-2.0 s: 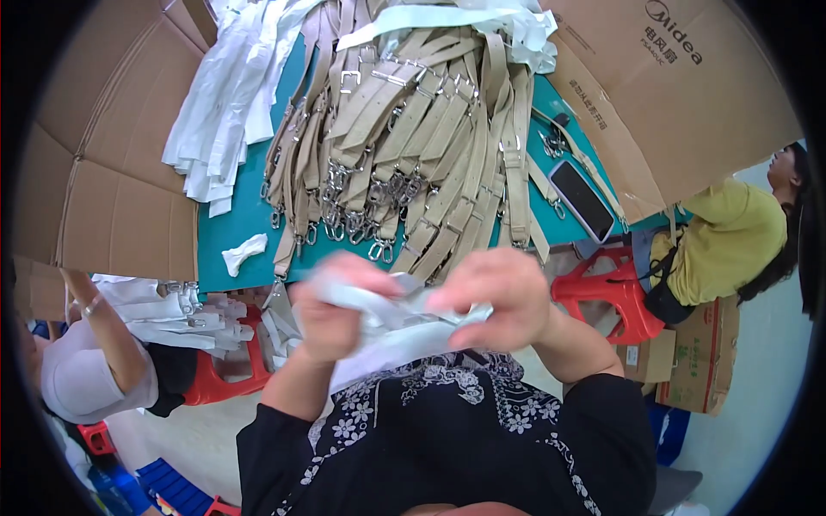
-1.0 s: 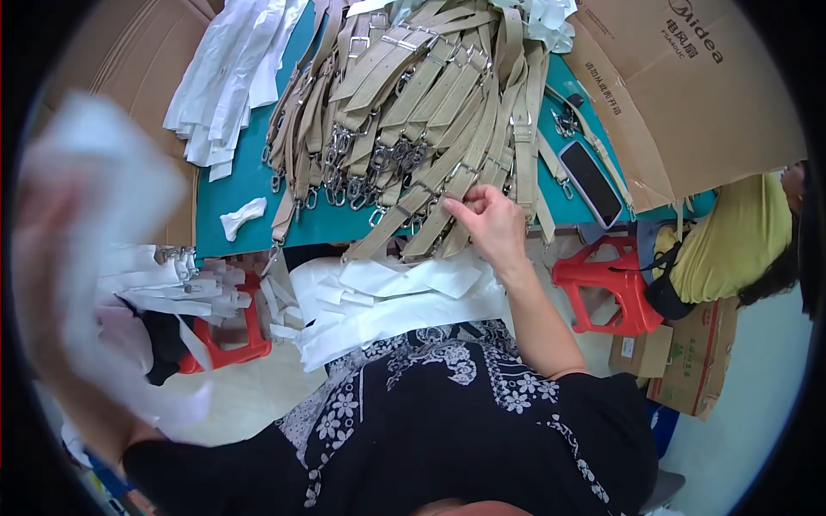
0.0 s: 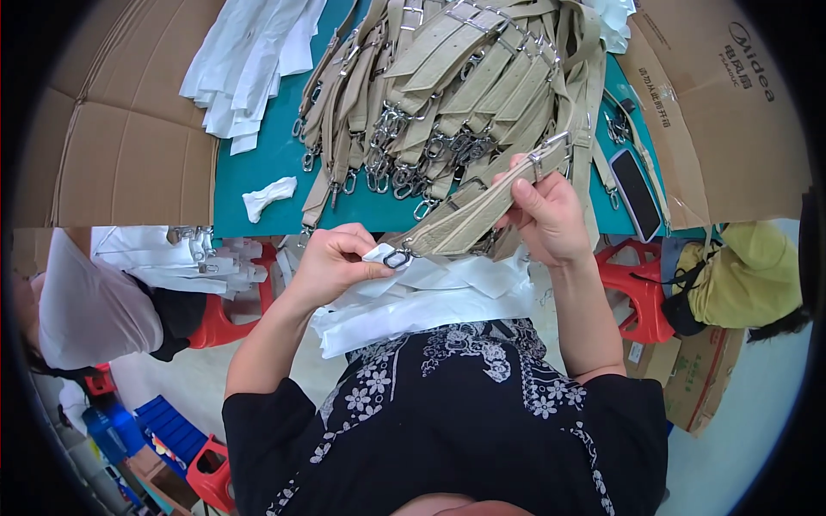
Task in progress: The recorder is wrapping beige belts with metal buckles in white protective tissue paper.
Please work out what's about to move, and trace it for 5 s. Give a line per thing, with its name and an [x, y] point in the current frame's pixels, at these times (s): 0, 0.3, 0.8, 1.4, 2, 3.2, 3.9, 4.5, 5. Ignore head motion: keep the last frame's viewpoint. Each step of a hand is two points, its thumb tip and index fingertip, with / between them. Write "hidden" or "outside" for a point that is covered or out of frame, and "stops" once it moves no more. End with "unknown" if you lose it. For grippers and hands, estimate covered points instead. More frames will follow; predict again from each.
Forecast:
white tissue paper sleeve: [383, 262] [379, 269] [381, 274] [399, 255] [383, 251] [368, 261] [353, 278] [333, 276] [351, 276]
beige belt with metal buckle: [503, 196] [493, 197] [490, 197] [502, 158] [488, 164] [460, 184] [452, 183] [422, 184] [414, 179]
left hand: [387, 278]/[383, 266] [383, 280]/[378, 267] [382, 285]/[377, 271] [389, 244]/[398, 242] [380, 227]/[396, 227] [359, 238]/[374, 240] [343, 253]/[358, 252] [320, 262]/[331, 258] [354, 273]/[343, 239]
right hand: [519, 179]/[506, 161] [521, 177]/[507, 156] [515, 174]/[500, 157] [454, 199]/[453, 183] [441, 206]/[430, 211] [406, 225]/[400, 222] [387, 237]/[380, 232] [382, 217]/[380, 227] [380, 208]/[382, 207]

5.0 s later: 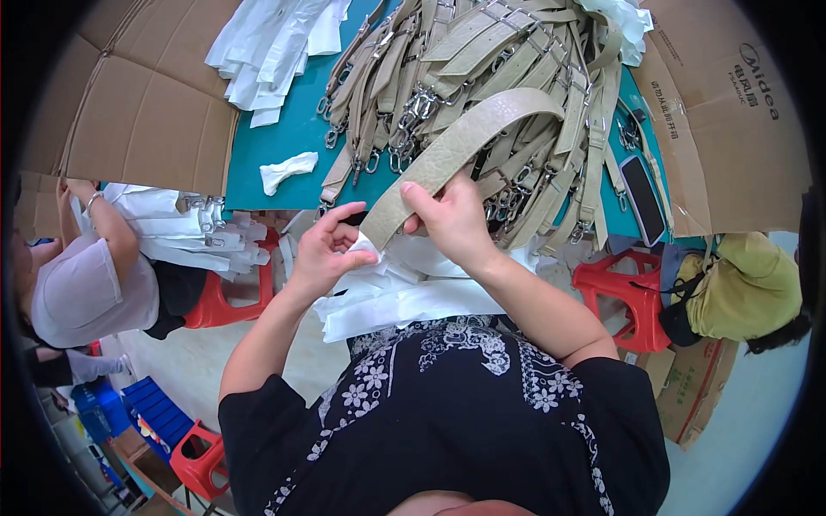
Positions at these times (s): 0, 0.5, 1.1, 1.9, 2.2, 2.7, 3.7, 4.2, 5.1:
white tissue paper sleeve: [366, 255] [364, 253] [362, 255] [370, 251] [371, 251] [365, 252] [375, 227] [430, 274] hidden
beige belt with metal buckle: [445, 157] [460, 177] [456, 206] [407, 224] [392, 222] [395, 225] [417, 210] [478, 244] hidden
left hand: [370, 252]/[361, 218] [354, 226]/[353, 232] [356, 224]/[355, 232] [365, 210]/[363, 218] [362, 208]/[363, 215] [368, 221]/[364, 221] [397, 250]/[392, 257] [412, 305]/[399, 257] [478, 276]/[483, 268]
right hand: [406, 186]/[407, 186] [397, 225]/[396, 220] [426, 204]/[425, 196] [393, 224]/[399, 216] [391, 231]/[400, 229] [400, 216]/[407, 224] [417, 205]/[419, 218] [475, 252]/[477, 251] [534, 278]/[536, 272]

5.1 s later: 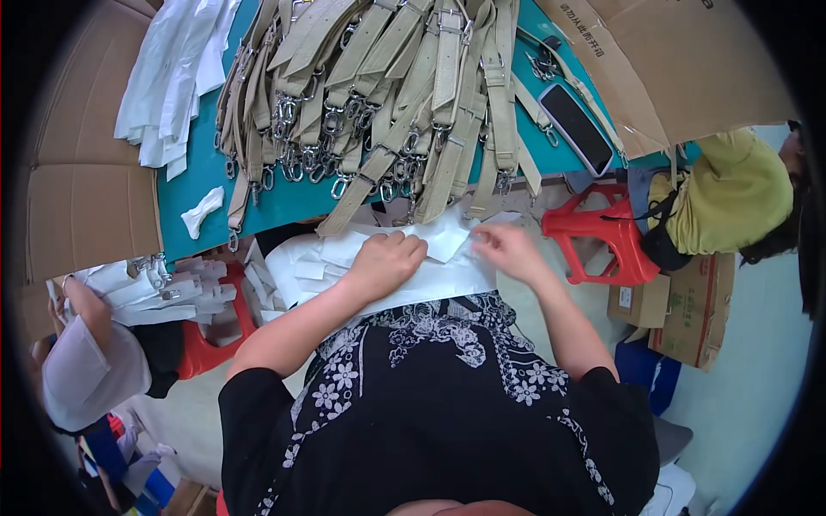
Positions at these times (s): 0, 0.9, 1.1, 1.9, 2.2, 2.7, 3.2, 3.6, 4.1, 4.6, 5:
white tissue paper sleeve: [439, 243] [315, 279] [488, 126] [356, 252] [401, 240] [338, 165] [324, 231] [341, 254] [368, 233] [372, 229] [366, 225]
beige belt with metal buckle: hidden hidden hidden [337, 24] [337, 24] [337, 24] [347, 33] [406, 80] [431, 82] [422, 73] [413, 71]
left hand: [413, 258]/[416, 248] [343, 333]/[402, 216] [338, 321]/[358, 273] [212, 216]/[196, 213] [375, 207]/[388, 215] [326, 166]/[336, 163] [323, 198]/[316, 194] [356, 222]/[346, 213] [382, 236]/[350, 222] [381, 237]/[351, 221] [372, 221]/[362, 197]
right hand: [479, 243]/[481, 236] [295, 191]/[262, 162] unknown

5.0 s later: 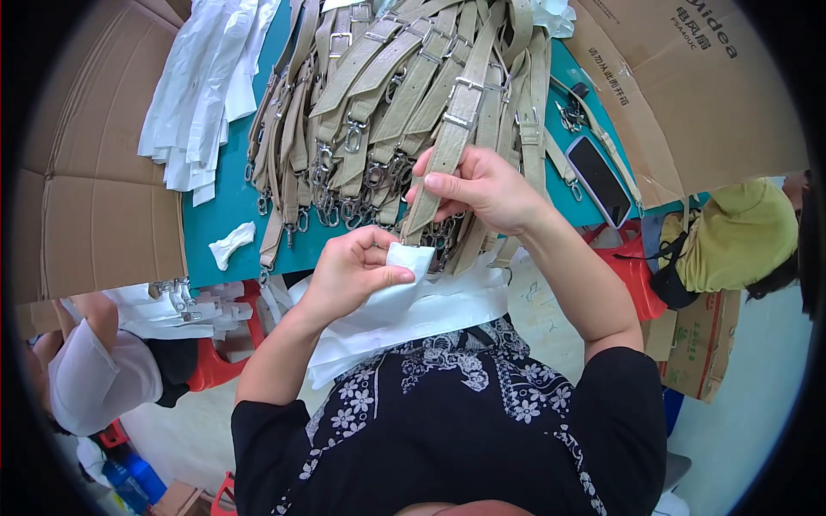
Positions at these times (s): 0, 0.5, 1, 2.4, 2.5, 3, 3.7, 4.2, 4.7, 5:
white tissue paper sleeve: [403, 277] [388, 271] [379, 283] [343, 309] [343, 302] [310, 311] [291, 317] [283, 313] [300, 297] [293, 301]
beige belt with metal buckle: [454, 129] [441, 136] [438, 160] [427, 179] [421, 176] [401, 189] [379, 226] [364, 220] [372, 236] [344, 240]
left hand: [409, 274]/[398, 250] [393, 267]/[387, 227] [384, 260]/[387, 225] [346, 286]/[342, 280] [339, 286]/[335, 278] [307, 291]/[302, 287] [292, 287]/[289, 286] [280, 282]/[276, 268] [321, 280]/[278, 251] [313, 287]/[273, 260]
right hand: [429, 174]/[416, 171] [410, 186]/[402, 182] [389, 241]/[376, 234] [365, 284]/[353, 271] [372, 260]/[358, 257] [348, 241]/[340, 233] [317, 266]/[302, 245] [315, 237]/[302, 230] [313, 269]/[304, 253] [333, 244]/[319, 225]

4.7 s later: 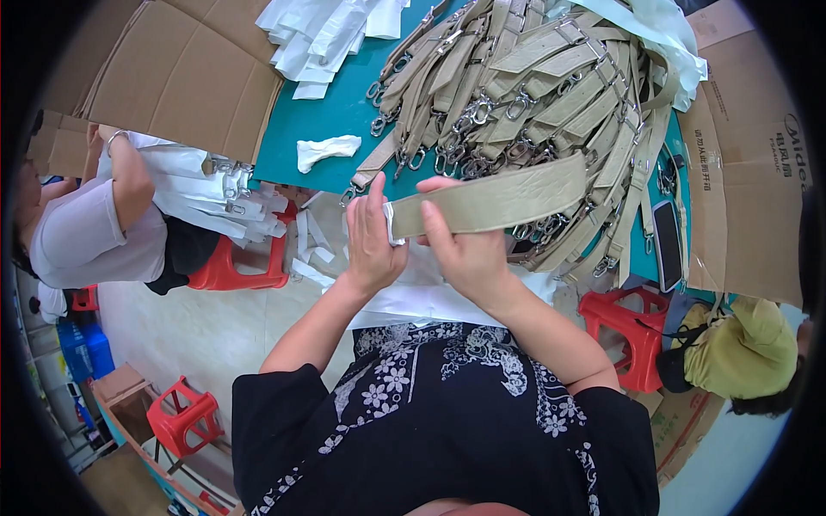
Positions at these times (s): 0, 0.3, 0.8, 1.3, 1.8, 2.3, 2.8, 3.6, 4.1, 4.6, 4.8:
white tissue paper sleeve: [392, 232] [377, 233] [375, 239] [378, 228] [507, 300] [489, 309] [476, 294] [476, 294] [476, 294] hidden hidden
beige belt with metal buckle: [490, 204] [463, 195] [402, 224] [393, 226] [647, 282] hidden hidden hidden hidden hidden hidden
white tissue paper sleeve: hidden hidden hidden hidden hidden hidden hidden hidden [479, 270] [423, 286] [395, 293]
beige belt with metal buckle: hidden hidden hidden hidden [597, 143] [597, 143] [581, 102] [577, 137] [575, 131] [581, 141] [591, 125]
left hand: [405, 225]/[383, 177] [390, 229]/[368, 184] [392, 231]/[358, 190] [402, 234]/[361, 198] [343, 305]/[337, 286] [447, 298]/[449, 282] [315, 102]/[309, 97] [485, 259]/[480, 257] [495, 277]/[495, 262] [353, 314]/[367, 304] [356, 325]/[363, 307]
right hand: [428, 208]/[422, 189] [467, 193]/[450, 170] [405, 223]/[406, 203] [380, 234]/[386, 226] [635, 293]/[618, 283] [621, 311]/[615, 315] [581, 62]/[614, 95] [594, 132]/[572, 134] [585, 132]/[565, 133] [578, 147]/[562, 156] [471, 285]/[484, 250]

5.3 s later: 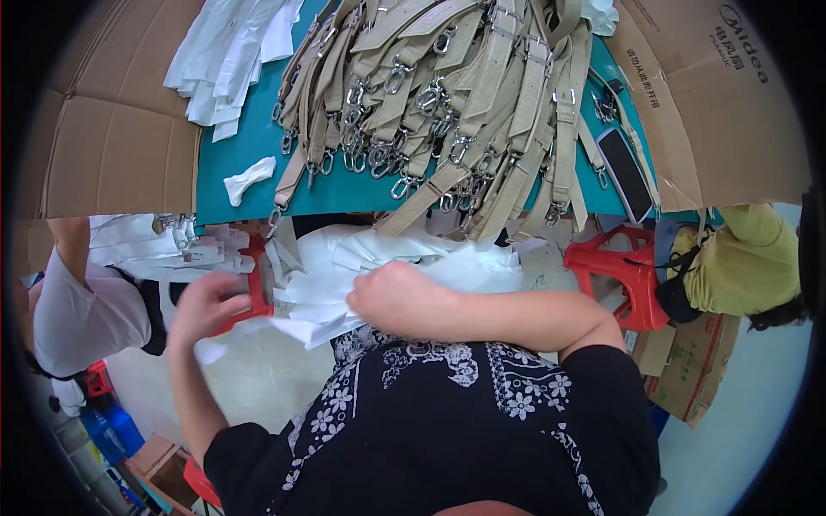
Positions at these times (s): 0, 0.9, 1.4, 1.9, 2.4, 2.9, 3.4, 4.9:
white tissue paper sleeve: [290, 325] [386, 249] [387, 272] [390, 264] [390, 254] [363, 251] [330, 245] [359, 243]
beige belt with metal buckle: [490, 71] [491, 66] [480, 91] [482, 96] [465, 97] [448, 91] [434, 104] [457, 116]
left hand: [239, 308]/[237, 292] [409, 224]/[412, 215] [419, 242]/[412, 221] [415, 241]/[414, 217] [410, 221]/[421, 201] [375, 199]/[388, 221] [348, 188]/[369, 194] [366, 233]/[365, 199]
right hand: [374, 304]/[376, 300] [491, 84]/[502, 93] [469, 115]/[461, 120] [463, 128]/[462, 126] [427, 187]/[426, 180] [422, 130]/[407, 137] [409, 129]/[389, 136] [410, 170]/[392, 182]

